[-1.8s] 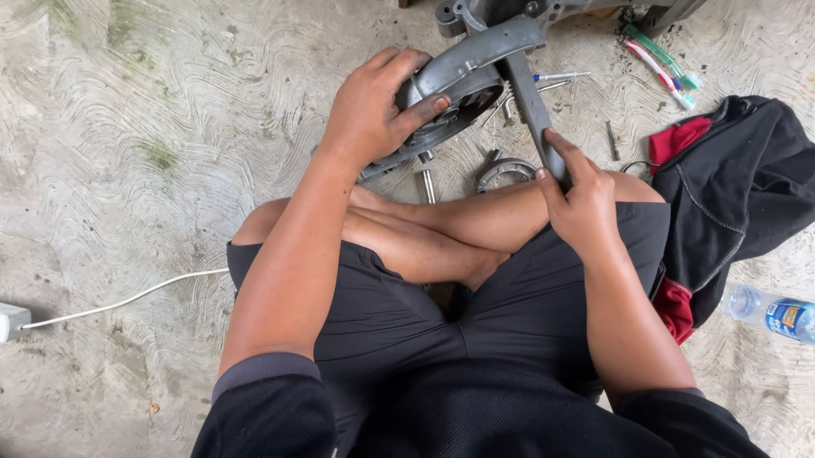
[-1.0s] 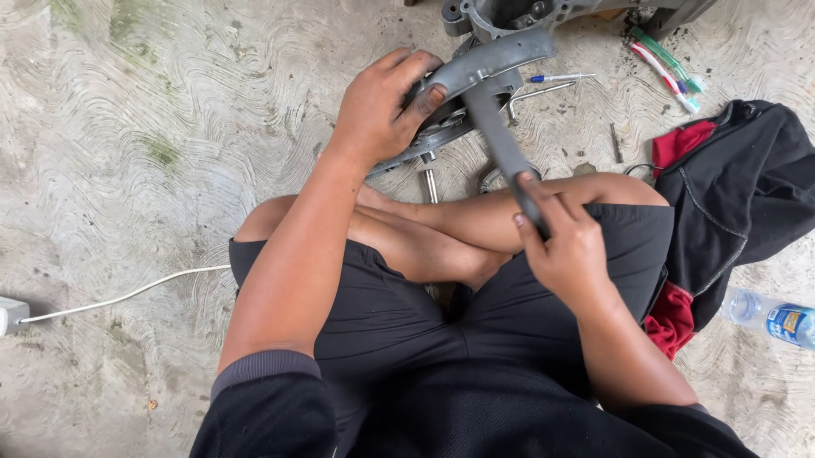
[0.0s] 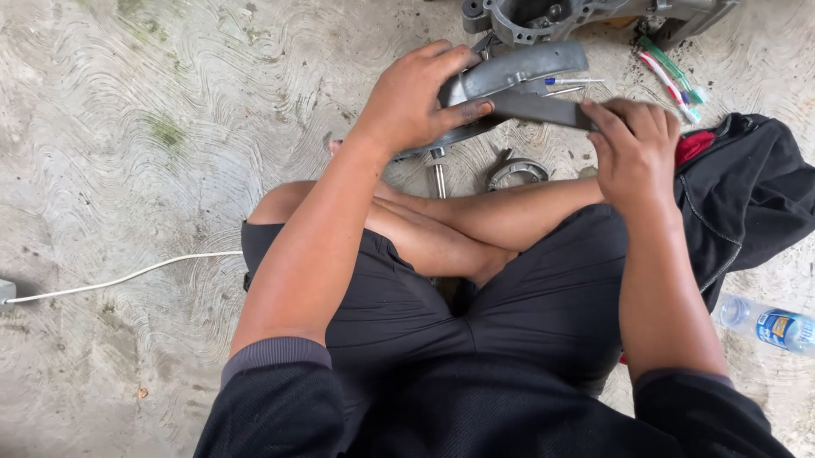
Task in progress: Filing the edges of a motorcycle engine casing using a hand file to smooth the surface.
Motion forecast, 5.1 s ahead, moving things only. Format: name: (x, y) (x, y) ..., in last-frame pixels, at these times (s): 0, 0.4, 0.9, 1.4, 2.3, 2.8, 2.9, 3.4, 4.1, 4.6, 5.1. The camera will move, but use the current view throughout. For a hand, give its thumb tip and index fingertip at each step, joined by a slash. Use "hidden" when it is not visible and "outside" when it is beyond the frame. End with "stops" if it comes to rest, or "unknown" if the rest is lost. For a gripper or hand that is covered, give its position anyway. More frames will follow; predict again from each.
gray metal engine casing cover: (490, 92) (491, 95) (493, 88) (495, 84) (507, 85) (499, 92) (502, 88) (502, 89) (500, 92) (498, 85) (492, 73)
flat metal hand file: (545, 111) (537, 101) (534, 93) (549, 89) (546, 88) (546, 94) (556, 92) (564, 93) (535, 95) (552, 102) (572, 103)
left hand: (494, 113)/(478, 64) (488, 112)/(477, 68) (478, 107)/(476, 56) (483, 103)/(478, 51) (480, 83)/(465, 43) (492, 87)/(474, 54) (498, 87)/(474, 55) (500, 93)/(474, 59) (495, 92)/(465, 67) (493, 90)/(465, 67) (491, 75)/(462, 55)
right hand: (591, 135)/(586, 102) (580, 113)/(570, 86) (579, 96)/(572, 79) (580, 82)/(580, 74) (571, 78)/(573, 67) (567, 90)/(569, 77) (568, 97)/(577, 88) (587, 94)/(592, 82) (565, 96)/(575, 89) (589, 120)/(614, 107) (584, 147)/(625, 125)

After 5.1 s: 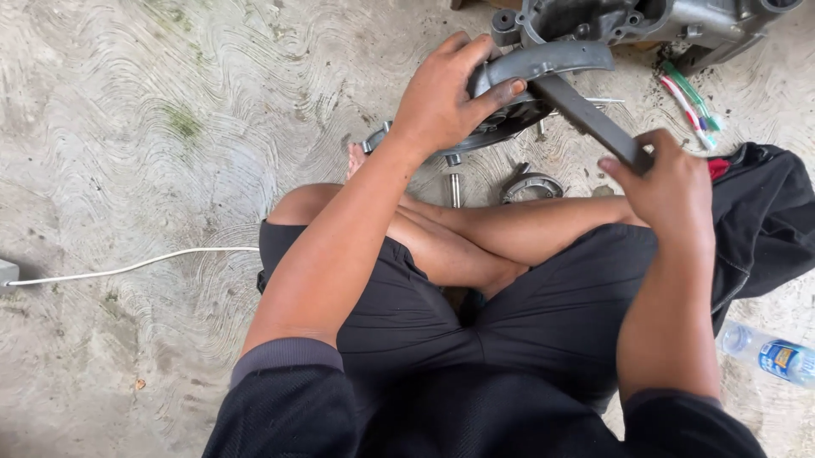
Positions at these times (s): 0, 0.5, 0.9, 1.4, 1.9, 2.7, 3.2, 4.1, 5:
flat metal hand file: (592, 121) (538, 152) (563, 129) (543, 156) (549, 145) (561, 146) (528, 161) (499, 182) (508, 186)
left hand: (521, 88)/(493, 67) (526, 80)/(495, 56) (520, 71)/(486, 58) (525, 91)/(488, 78) (536, 90)/(492, 81) (506, 69)/(492, 83) (491, 53)/(493, 75) (495, 51)/(491, 75) (500, 57)/(492, 82)
right hand: (602, 165)/(644, 146) (567, 197)/(558, 162) (580, 197)/(588, 156) (565, 216)/(564, 178) (548, 224)/(565, 172) (562, 220)/(579, 166) (540, 225)/(546, 176) (522, 232)/(530, 192) (530, 242)/(529, 195)

